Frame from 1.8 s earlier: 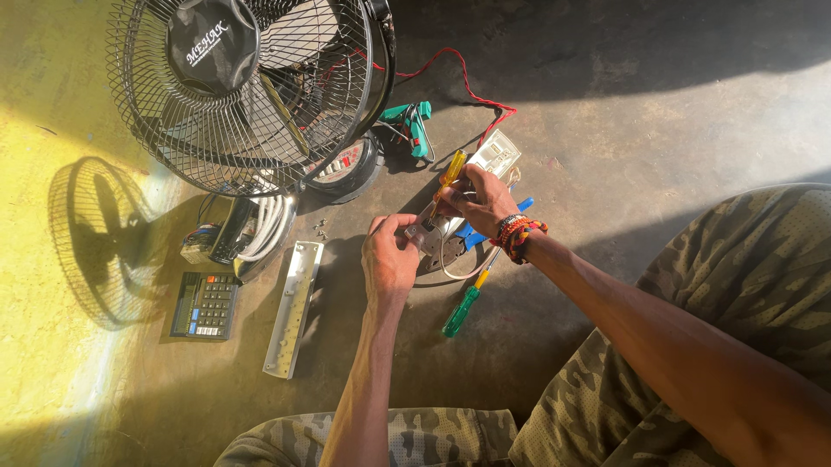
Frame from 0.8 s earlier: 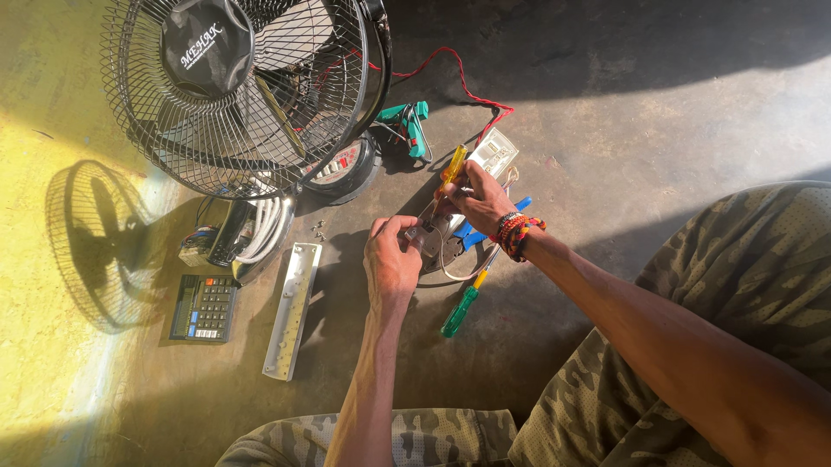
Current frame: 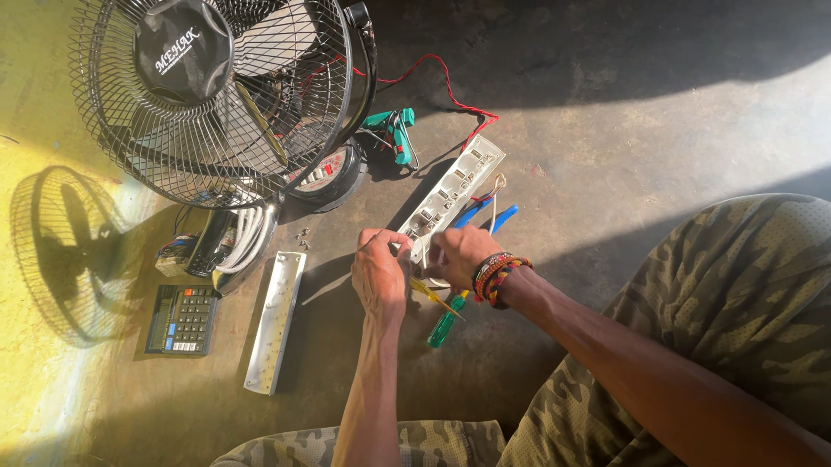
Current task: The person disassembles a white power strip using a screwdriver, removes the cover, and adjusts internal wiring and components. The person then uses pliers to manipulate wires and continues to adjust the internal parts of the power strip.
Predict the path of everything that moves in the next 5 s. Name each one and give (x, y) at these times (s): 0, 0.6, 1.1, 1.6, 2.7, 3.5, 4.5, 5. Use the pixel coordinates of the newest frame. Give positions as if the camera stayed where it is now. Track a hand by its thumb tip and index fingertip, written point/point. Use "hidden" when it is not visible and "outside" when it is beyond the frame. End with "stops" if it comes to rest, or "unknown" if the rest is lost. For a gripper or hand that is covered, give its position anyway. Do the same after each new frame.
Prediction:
left hand: (405, 246)/(402, 243) (392, 246)/(399, 229) (402, 247)/(403, 233) (400, 252)/(403, 231) (417, 248)/(409, 239) (419, 256)/(404, 248) (416, 243)/(409, 245) (406, 248)/(401, 245)
right hand: (428, 271)/(437, 257) (422, 239)/(424, 229) (423, 242)/(425, 235) (423, 246)/(425, 238) (418, 234)/(419, 227) (422, 226)/(427, 216) (419, 227)/(431, 224) (426, 222)/(422, 220)

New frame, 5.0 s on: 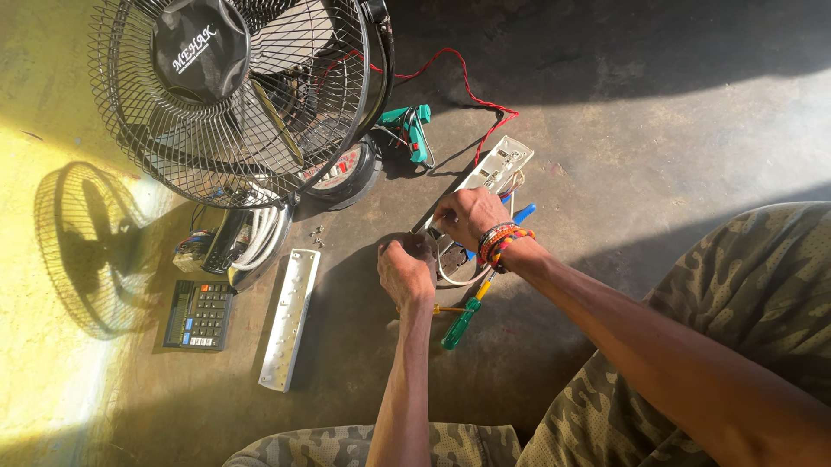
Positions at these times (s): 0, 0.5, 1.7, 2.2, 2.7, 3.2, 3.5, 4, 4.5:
white power strip: (476, 187) (472, 186) (455, 186) (456, 186) (463, 184) (463, 187) (463, 186) (464, 185) (459, 190)
left hand: (421, 245)/(415, 241) (424, 247)/(409, 226) (417, 244)/(403, 218) (416, 250)/(409, 217) (412, 252)/(418, 225) (416, 240)/(417, 227) (411, 243)/(413, 222) (420, 235)/(411, 218) (409, 237)/(400, 227)
right hand: (442, 219)/(438, 216) (430, 237)/(445, 227) (429, 241)/(442, 217) (435, 238)/(439, 228) (442, 236)/(441, 228) (438, 242)/(442, 232) (432, 235)/(446, 230) (436, 233)/(447, 233) (453, 237)/(451, 227)

